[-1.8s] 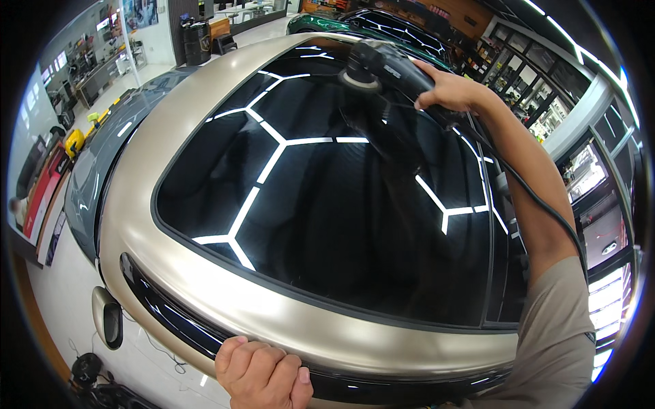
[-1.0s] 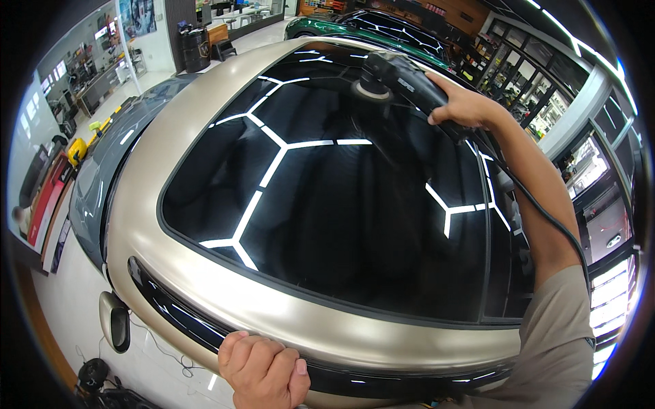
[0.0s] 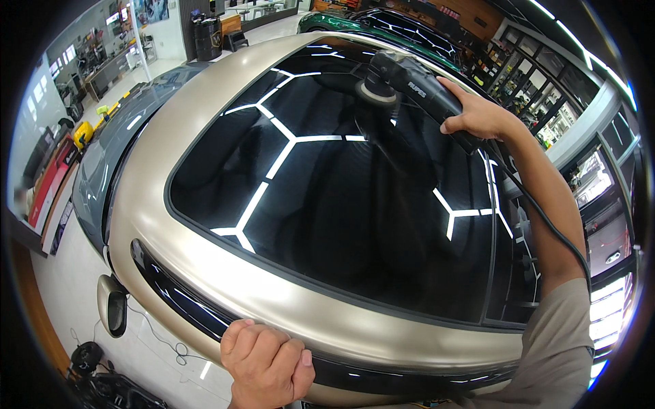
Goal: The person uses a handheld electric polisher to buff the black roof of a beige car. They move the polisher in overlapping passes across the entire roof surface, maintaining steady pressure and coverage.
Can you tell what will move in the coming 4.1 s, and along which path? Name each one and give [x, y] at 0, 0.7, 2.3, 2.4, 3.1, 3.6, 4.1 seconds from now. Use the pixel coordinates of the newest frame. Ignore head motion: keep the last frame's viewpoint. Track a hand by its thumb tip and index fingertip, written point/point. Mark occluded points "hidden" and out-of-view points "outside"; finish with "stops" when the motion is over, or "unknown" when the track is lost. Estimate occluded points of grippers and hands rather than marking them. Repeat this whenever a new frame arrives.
black Rupes electric polisher: [421, 90] [324, 59] [316, 58] [314, 59] [305, 55] [307, 57] [342, 65]
right hand: [444, 128]/[438, 76] [347, 90]/[338, 43] [341, 86]/[328, 40] [340, 86]/[327, 41] [329, 81]/[319, 38] [333, 86]/[321, 40] [370, 95]/[358, 46]

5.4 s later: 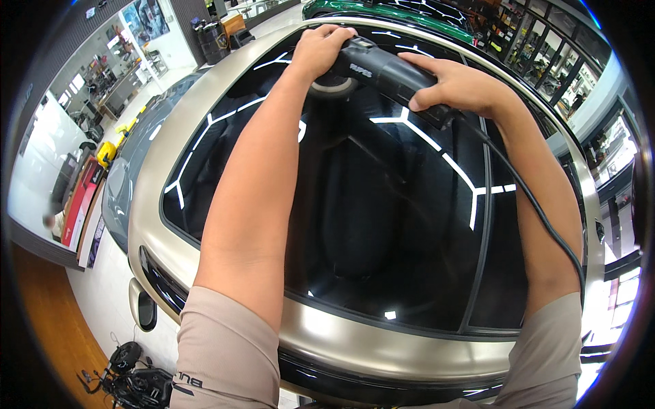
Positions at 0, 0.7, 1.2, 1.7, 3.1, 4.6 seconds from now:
black Rupes electric polisher: [377, 71] [364, 85] [347, 95] [339, 98] [294, 77] [246, 88]
left hand: [350, 32]/[348, 33] [332, 42]/[327, 44] [313, 47]/[309, 50] [298, 45]/[300, 50] [258, 40]/[263, 39] [211, 60]/[212, 62]
right hand: [418, 108]/[401, 57] [403, 120]/[385, 65] [395, 140]/[372, 75] [392, 144]/[363, 78] [321, 110]/[300, 52] [277, 118]/[253, 65]

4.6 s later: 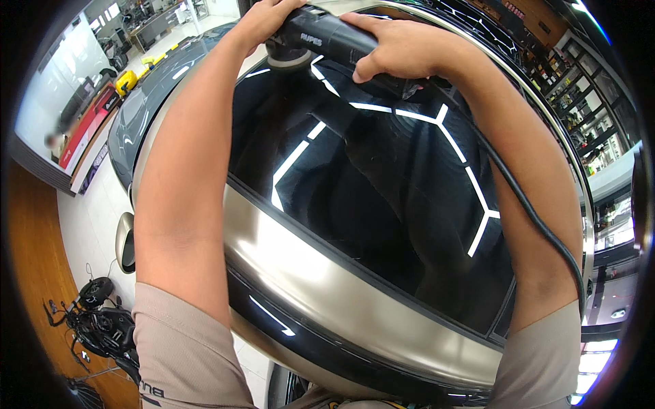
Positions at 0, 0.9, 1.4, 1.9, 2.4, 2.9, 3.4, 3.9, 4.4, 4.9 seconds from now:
black Rupes electric polisher: [330, 39] [311, 66] [299, 76] [267, 105] [269, 117] [265, 123] [267, 121] [272, 105] [279, 124] [332, 153]
left hand: outside/[293, 5] [273, 16]/[276, 21] [259, 26]/[264, 30] [217, 52]/[225, 55] [219, 61]/[224, 65] [211, 69]/[219, 69] [212, 69]/[218, 71] [224, 53]/[231, 55] [228, 67]/[233, 68] [266, 85]/[252, 78]
right hand: [365, 77]/[348, 19] [352, 97]/[334, 45] [344, 112]/[324, 56] [314, 147]/[289, 80] [324, 167]/[296, 91] [310, 175]/[288, 93] [315, 175]/[292, 95] [319, 157]/[298, 82] [341, 185]/[313, 98] [399, 231]/[363, 126]

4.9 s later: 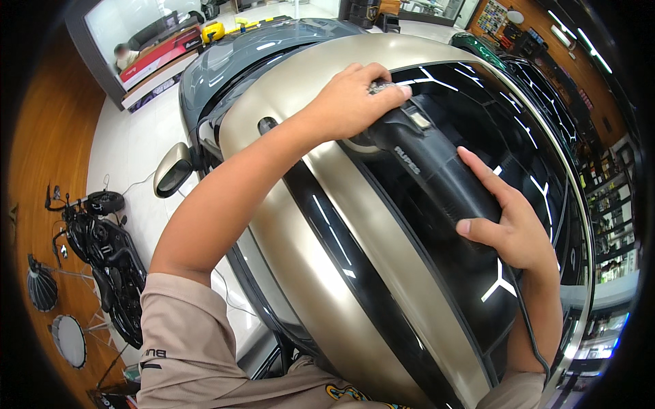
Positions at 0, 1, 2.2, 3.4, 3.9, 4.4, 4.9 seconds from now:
black Rupes electric polisher: [433, 163] [458, 185] [492, 227] [478, 214] [453, 173] [451, 166] [460, 139]
left hand: [402, 93]/[383, 82] [443, 120]/[408, 97] [489, 168]/[452, 127] [467, 151]/[437, 116] [427, 103]/[404, 88] [426, 89]/[403, 88] [429, 67]/[407, 67]
right hand: [465, 230]/[461, 152] [489, 263]/[489, 177] [508, 302]/[523, 223] [496, 280]/[508, 209] [478, 238]/[486, 166] [480, 229]/[487, 160] [489, 195]/[489, 132]

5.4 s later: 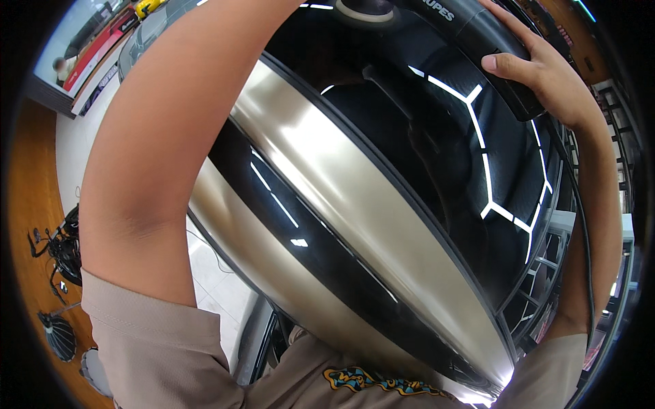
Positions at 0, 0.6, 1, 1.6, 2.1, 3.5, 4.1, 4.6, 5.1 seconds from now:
black Rupes electric polisher: [456, 16] [430, 15] [471, 49] [452, 20] [427, 11] [484, 47] [505, 77] [496, 70] [420, 16]
left hand: outside outside outside outside outside outside [505, 15]/[467, 17] outside/[467, 9] outside
right hand: [471, 73]/outside [471, 53]/outside [475, 53]/outside [476, 52]/outside [500, 64]/outside [508, 103]/[523, 39] [528, 142]/[537, 77] [522, 140]/[529, 70] [504, 60]/[475, 6]

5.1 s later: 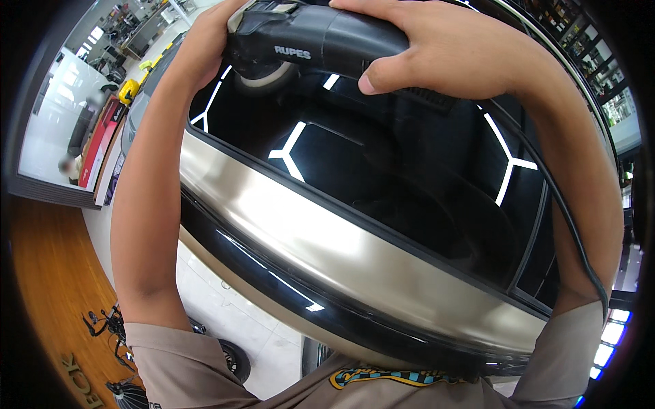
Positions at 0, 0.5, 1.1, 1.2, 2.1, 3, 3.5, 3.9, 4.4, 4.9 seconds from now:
black Rupes electric polisher: [323, 43] [337, 55] [391, 55] [398, 56] [495, 81] [420, 48] [484, 141] [505, 188] [313, 74] [246, 64]
left hand: outside [239, 7]/[257, 8] outside/[309, 5] outside/[316, 5] outside/[417, 4] outside [416, 46]/[399, 53] [459, 82]/[438, 77] [389, 259]/[368, 239] [414, 305]/[392, 301]
right hand: [375, 72]/[356, 6] [393, 90]/[365, 21] [455, 118]/[418, 25] [462, 122]/[425, 28] [524, 153]/[515, 59] [477, 108]/[450, 23] [517, 215]/[511, 110] [524, 255]/[535, 150] [389, 125]/[346, 33] [311, 97]/[263, 24]

